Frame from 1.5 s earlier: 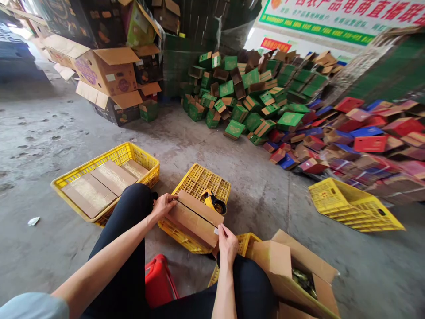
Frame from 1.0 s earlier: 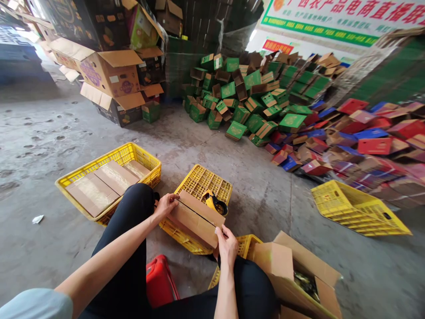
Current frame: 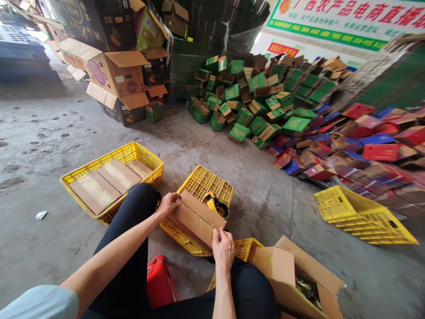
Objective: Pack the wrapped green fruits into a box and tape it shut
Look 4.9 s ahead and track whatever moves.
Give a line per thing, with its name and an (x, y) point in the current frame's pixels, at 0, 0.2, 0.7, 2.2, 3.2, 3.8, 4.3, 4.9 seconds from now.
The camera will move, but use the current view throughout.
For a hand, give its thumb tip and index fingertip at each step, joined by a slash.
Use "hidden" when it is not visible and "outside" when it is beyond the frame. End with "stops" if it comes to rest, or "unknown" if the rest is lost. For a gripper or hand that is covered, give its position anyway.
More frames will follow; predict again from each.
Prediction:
left hand: (178, 203)/(181, 199) (178, 203)/(180, 199) (178, 203)/(181, 200) (193, 239)/(200, 217) (194, 237)/(199, 215) (185, 204)/(179, 191) (187, 206)/(187, 192) (191, 236)/(192, 205)
right hand: (217, 228)/(219, 227) (217, 229)/(219, 227) (216, 229)/(218, 228) (215, 228)/(219, 229) (200, 238)/(206, 210) (201, 238)/(205, 210) (201, 237)/(205, 210) (200, 241)/(204, 210)

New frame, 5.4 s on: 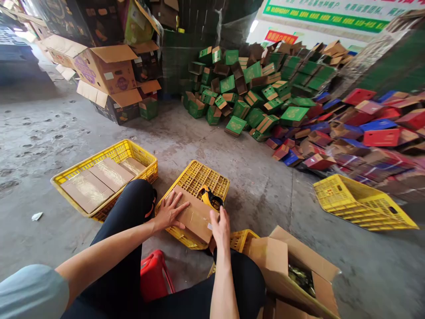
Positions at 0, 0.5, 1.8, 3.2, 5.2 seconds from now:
yellow tape dispenser: (211, 198) (211, 198) (211, 198) (207, 193) (192, 200)

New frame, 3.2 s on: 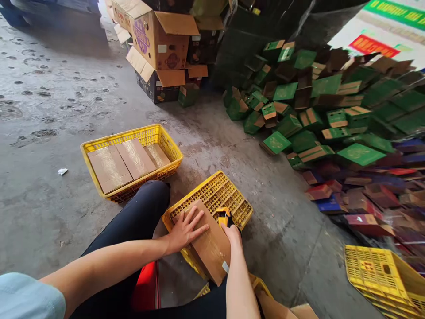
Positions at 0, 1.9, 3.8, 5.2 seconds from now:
small brown cardboard box: (209, 242) (197, 243) (197, 243) (196, 238)
yellow tape dispenser: (224, 220) (211, 230) stops
left hand: (192, 234)/(208, 226) (203, 206)/(198, 212) (178, 186)/(177, 189) (182, 208)/(181, 208)
right hand: (221, 220)/(223, 222) (213, 225)/(209, 229) (204, 224)/(212, 236) (203, 221)/(209, 234)

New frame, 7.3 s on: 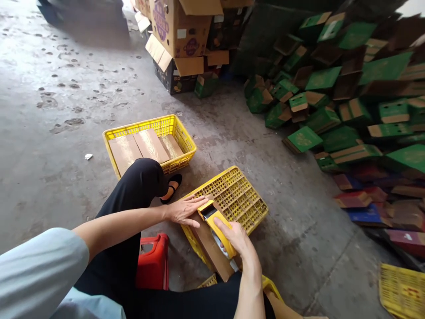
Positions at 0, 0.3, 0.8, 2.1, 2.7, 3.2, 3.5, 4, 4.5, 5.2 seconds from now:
small brown cardboard box: (212, 239) (217, 241) (219, 248) (222, 249) (221, 246) (220, 250) (221, 247) stops
yellow tape dispenser: (218, 229) (222, 235) (226, 244) hidden (233, 257) (230, 257) (234, 262) (233, 262) (238, 267) (236, 270)
left hand: (199, 228)/(209, 200) (201, 225)/(210, 201) (200, 242)/(214, 211) (201, 245)/(216, 216) (201, 245)/(217, 217) (203, 252)/(221, 225) (202, 251)/(220, 224) (204, 256)/(223, 231) (202, 245)/(220, 226) (205, 260)/(226, 235)
right hand: (215, 219)/(220, 232) (220, 225)/(223, 241) (223, 232)/(227, 246) unknown

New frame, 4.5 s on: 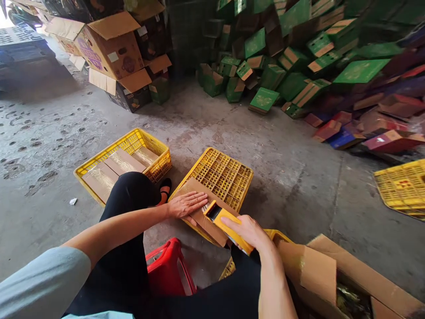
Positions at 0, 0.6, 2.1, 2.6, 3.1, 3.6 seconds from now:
small brown cardboard box: (203, 212) (203, 213) (203, 210) (196, 205) stops
yellow tape dispenser: (228, 226) (228, 229) hidden (225, 229) (221, 227) (232, 238)
left hand: (197, 224)/(207, 201) (203, 236)/(212, 205) (188, 184)/(189, 189) (183, 178)/(186, 181) (197, 201)/(204, 190) (198, 200)/(204, 186)

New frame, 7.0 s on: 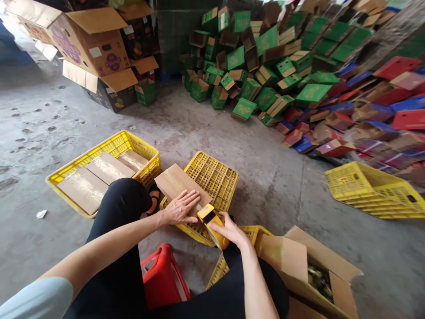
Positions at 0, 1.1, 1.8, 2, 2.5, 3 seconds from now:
small brown cardboard box: (182, 191) (183, 194) (186, 193) (184, 193) (184, 204) (183, 225)
yellow tape dispenser: (214, 226) (225, 235) (221, 231) (220, 228) (245, 242) (223, 230)
left hand: (196, 221)/(200, 198) (191, 229)/(203, 205) (178, 177)/(174, 171) (170, 170)/(165, 175) unknown
right hand: (210, 223)/(218, 213) (224, 229)/(232, 241) (217, 224)/(223, 235) (218, 222)/(224, 233) (240, 232)/(249, 247) (210, 209)/(218, 227)

